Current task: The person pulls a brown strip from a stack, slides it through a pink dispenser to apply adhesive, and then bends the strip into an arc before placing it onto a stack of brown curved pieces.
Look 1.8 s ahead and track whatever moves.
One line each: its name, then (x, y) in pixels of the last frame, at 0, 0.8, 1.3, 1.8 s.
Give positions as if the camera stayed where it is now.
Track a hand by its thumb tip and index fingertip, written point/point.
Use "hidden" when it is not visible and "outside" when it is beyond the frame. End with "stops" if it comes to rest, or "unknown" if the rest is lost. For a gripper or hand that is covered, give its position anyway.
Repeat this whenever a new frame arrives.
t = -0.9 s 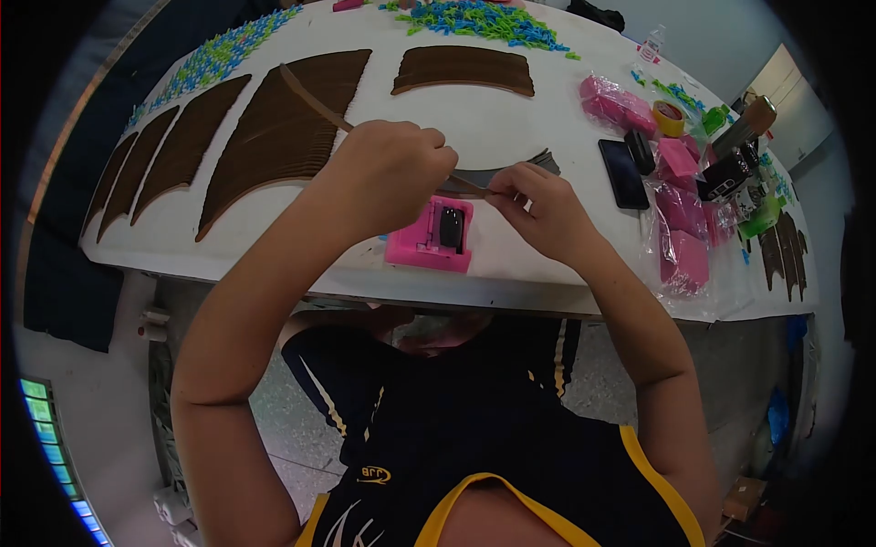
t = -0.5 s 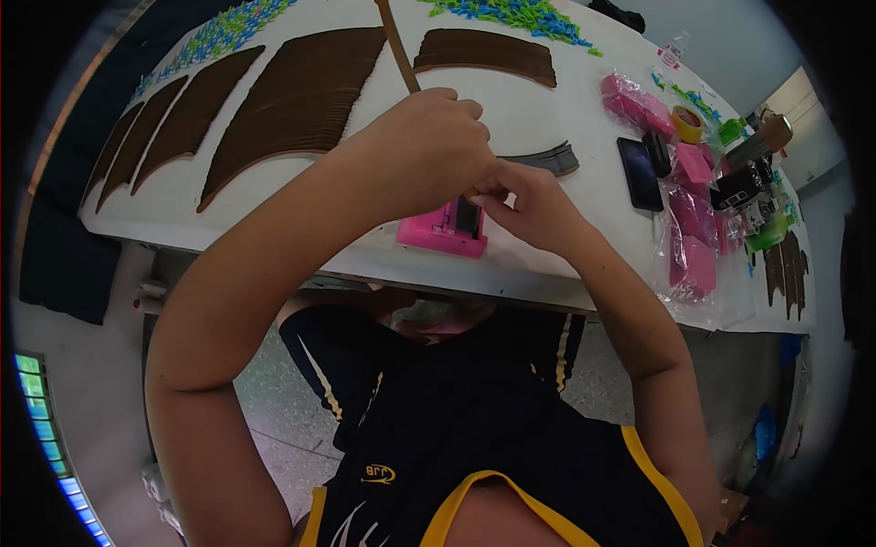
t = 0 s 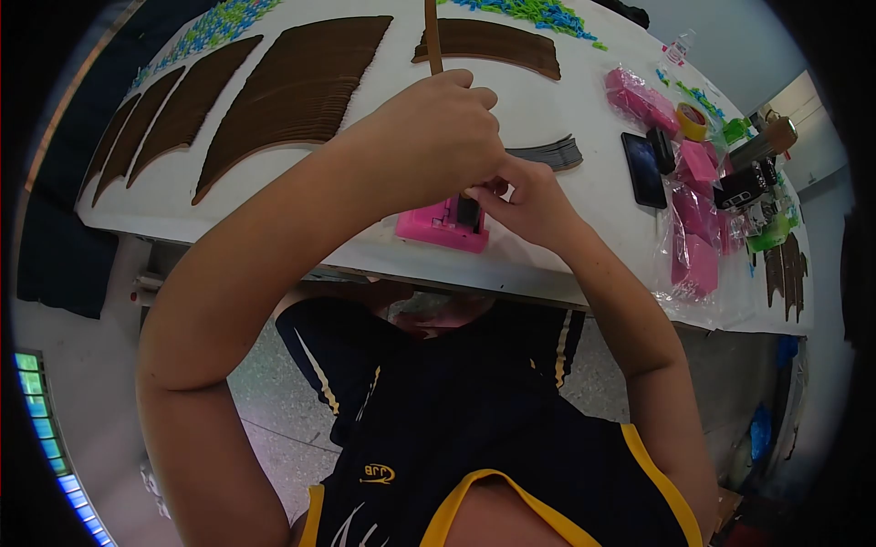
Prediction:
thin brown strip: (435, 59) (347, 145) (354, 155) (357, 156)
left hand: (462, 159)/(459, 169) (431, 192)/(446, 187) (443, 198)/(456, 196) (444, 200)/(461, 196)
right hand: (474, 195)/(479, 181) (501, 204)/(487, 196) (510, 209)/(495, 201) (520, 211)/(508, 202)

